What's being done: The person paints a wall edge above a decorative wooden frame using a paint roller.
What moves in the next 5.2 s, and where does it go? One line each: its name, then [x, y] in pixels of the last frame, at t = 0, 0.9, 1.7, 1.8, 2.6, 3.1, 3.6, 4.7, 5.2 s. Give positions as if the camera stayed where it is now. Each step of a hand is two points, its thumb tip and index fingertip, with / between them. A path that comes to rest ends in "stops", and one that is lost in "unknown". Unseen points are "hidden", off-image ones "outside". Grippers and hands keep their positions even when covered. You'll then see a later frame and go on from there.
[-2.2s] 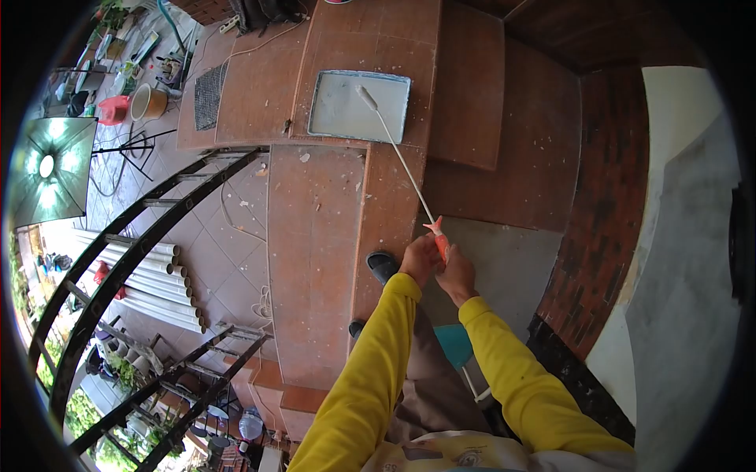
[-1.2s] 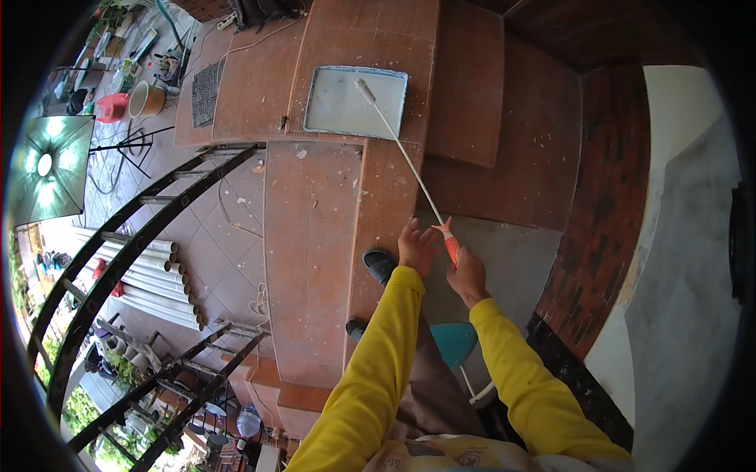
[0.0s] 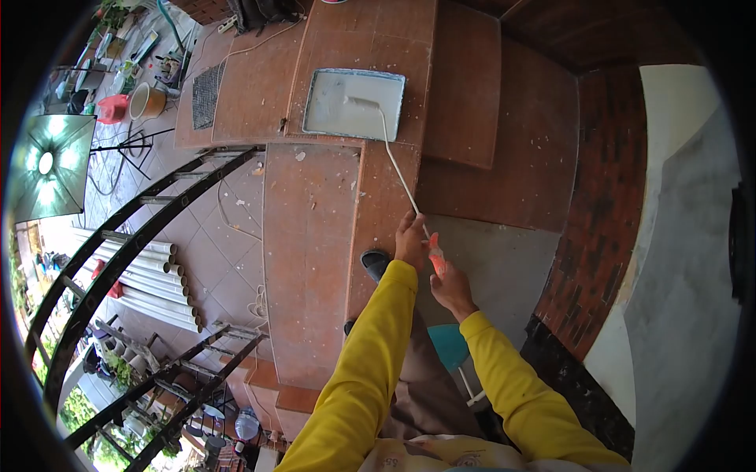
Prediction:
left hand: [418, 215]/[419, 213] [403, 236]/[402, 233] [398, 278]/[403, 274] [399, 281]/[404, 278] [397, 256]/[404, 252] [404, 232]/[415, 230] [403, 243]/[412, 240] [397, 232]/[399, 231] [410, 224]/[429, 228]
right hand: [433, 275]/[444, 266] [421, 255]/[428, 250] [412, 260]/[419, 265] [416, 262]/[424, 268] [424, 278]/[430, 274] [419, 269]/[429, 258] [414, 270]/[428, 257] [428, 278]/[435, 270] [428, 276]/[438, 263]

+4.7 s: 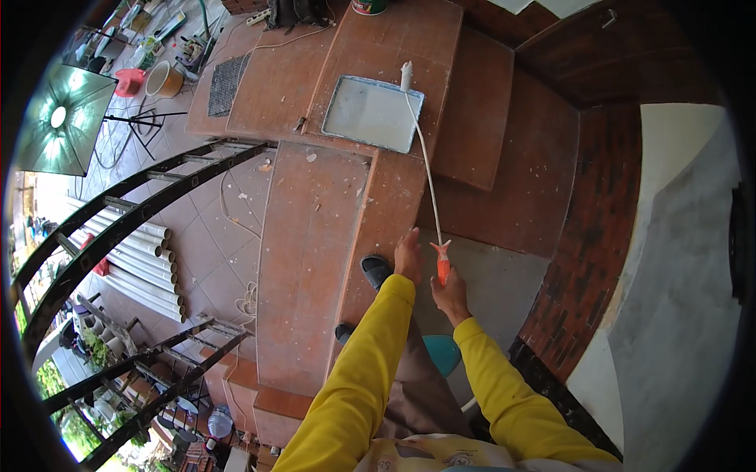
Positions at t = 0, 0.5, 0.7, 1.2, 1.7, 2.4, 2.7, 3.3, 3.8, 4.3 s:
paint roller with orange handle: [429, 176] [418, 177] [413, 173] [411, 187] [394, 221] [277, 390] [275, 464] outside outside outside
left hand: [412, 231]/[411, 232] [426, 224]/[441, 231] [428, 228]/[440, 228] [364, 321]/[370, 316] [328, 408]/[329, 403] [368, 440]/[368, 435] [367, 459]/[370, 453] outside outside outside
right hand: [436, 277]/[443, 271] [438, 274]/[447, 263] [434, 276]/[443, 266] [438, 273]/[446, 264] [417, 303]/[421, 301] [352, 413]/[347, 411] outside/[301, 471] outside outside outside

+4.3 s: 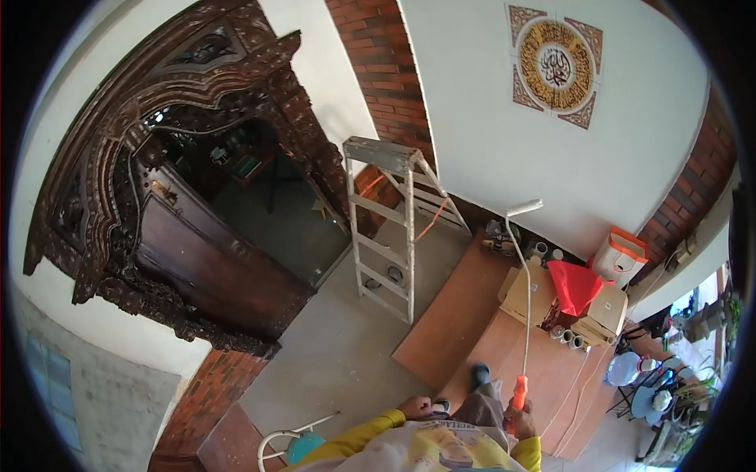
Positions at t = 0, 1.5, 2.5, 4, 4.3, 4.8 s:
paint roller with orange handle: [528, 308] [417, 108] [361, 82] outside outside outside
left hand: [434, 410]/[427, 409] [387, 138]/[386, 134] [390, 144]/[389, 142] [352, 113]/[349, 107] [346, 111]/[342, 106] [335, 111]/[330, 105]
right hand: [508, 412]/[512, 408] [429, 166]/[432, 165] [376, 128]/[377, 122] outside outside outside

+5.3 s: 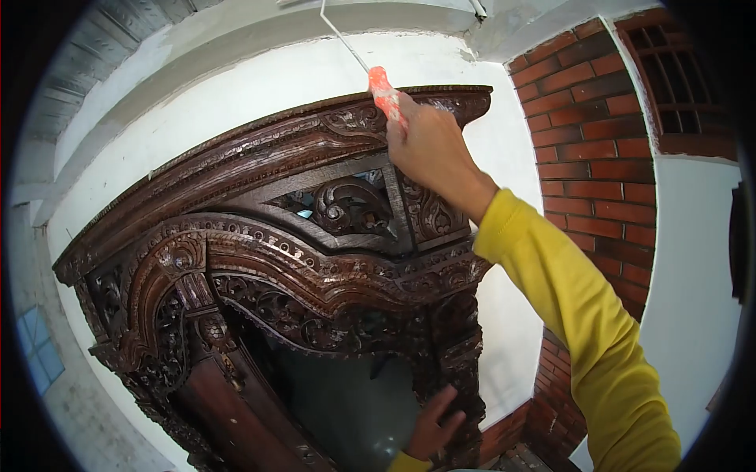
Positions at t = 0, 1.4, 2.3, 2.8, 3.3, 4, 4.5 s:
paint roller with orange handle: [357, 55] [252, 49] [244, 36] [251, 117] [223, 75] [184, 105] [182, 144]
left hand: [462, 413]/[454, 391] [263, 82]/[276, 87] [248, 65]/[255, 80] [254, 168]/[271, 187] [222, 115]/[235, 132] [182, 142]/[194, 158] [178, 199]/[197, 218]
right hand: [394, 126]/[403, 116] [259, 118]/[264, 112] [287, 186]/[279, 144] [359, 234]/[345, 193] [301, 214]/[291, 170] [353, 254]/[334, 215] [281, 271]/[261, 226]

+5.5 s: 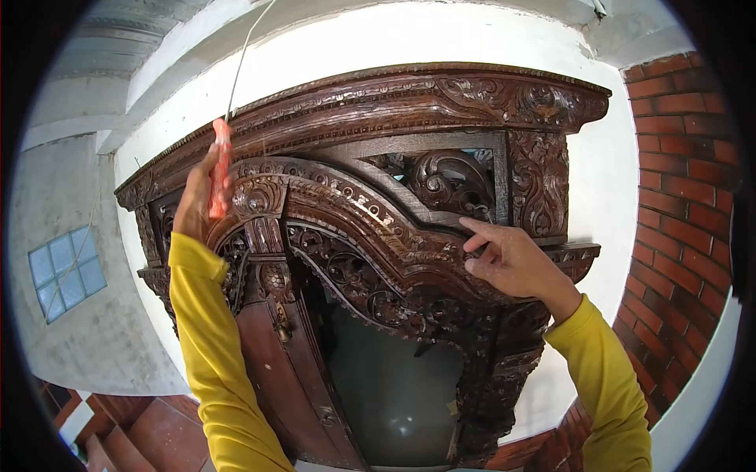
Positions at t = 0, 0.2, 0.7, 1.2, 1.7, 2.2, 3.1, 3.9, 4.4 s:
paint roller with orange handle: [233, 92] [241, 42] [224, 105] [228, 91] [215, 115] [211, 105] [266, 41] [330, 13] [344, 50]
left hand: [216, 138]/[231, 156] [226, 78]/[237, 99] [213, 159]/[232, 182] [219, 134]/[234, 158] [208, 165]/[226, 186] [203, 156]/[222, 176] [257, 75]/[266, 109] [333, 45]/[340, 76] [347, 96]/[360, 129]
right hand: [470, 265]/[464, 219] [468, 258]/[459, 212] [491, 287]/[487, 243] [506, 288]/[503, 244] [523, 292]/[520, 253] [527, 293]/[525, 254] [533, 303]/[533, 263] [381, 166]/[388, 141] [368, 163]/[365, 162]

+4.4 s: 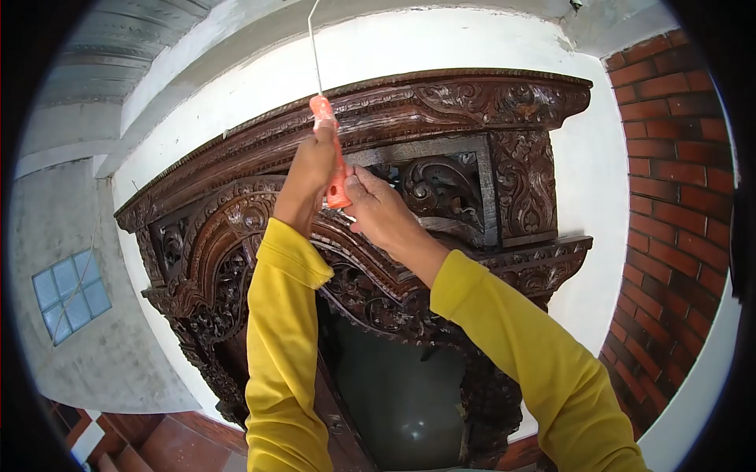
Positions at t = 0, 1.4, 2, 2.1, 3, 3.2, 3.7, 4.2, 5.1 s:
paint roller with orange handle: [318, 73] [332, 91] [381, 70] [380, 61] [390, 59] [395, 56] [416, 50] [454, 35] [482, 44]
left hand: [325, 117]/[340, 147] [355, 134]/[366, 152] [401, 112]/[409, 138] [399, 97]/[407, 123] [406, 92]/[417, 116] [415, 85]/[425, 109] [440, 74]/[451, 96] [485, 71]/[490, 97] [510, 64]/[510, 87]
right hand: [348, 179]/[347, 178] [369, 204]/[384, 176] [403, 176]/[385, 178] [399, 157]/[382, 167] [409, 153]/[399, 175] [418, 147]/[404, 166] [447, 117]/[432, 139] [507, 123]/[485, 137] [529, 109]/[517, 120]

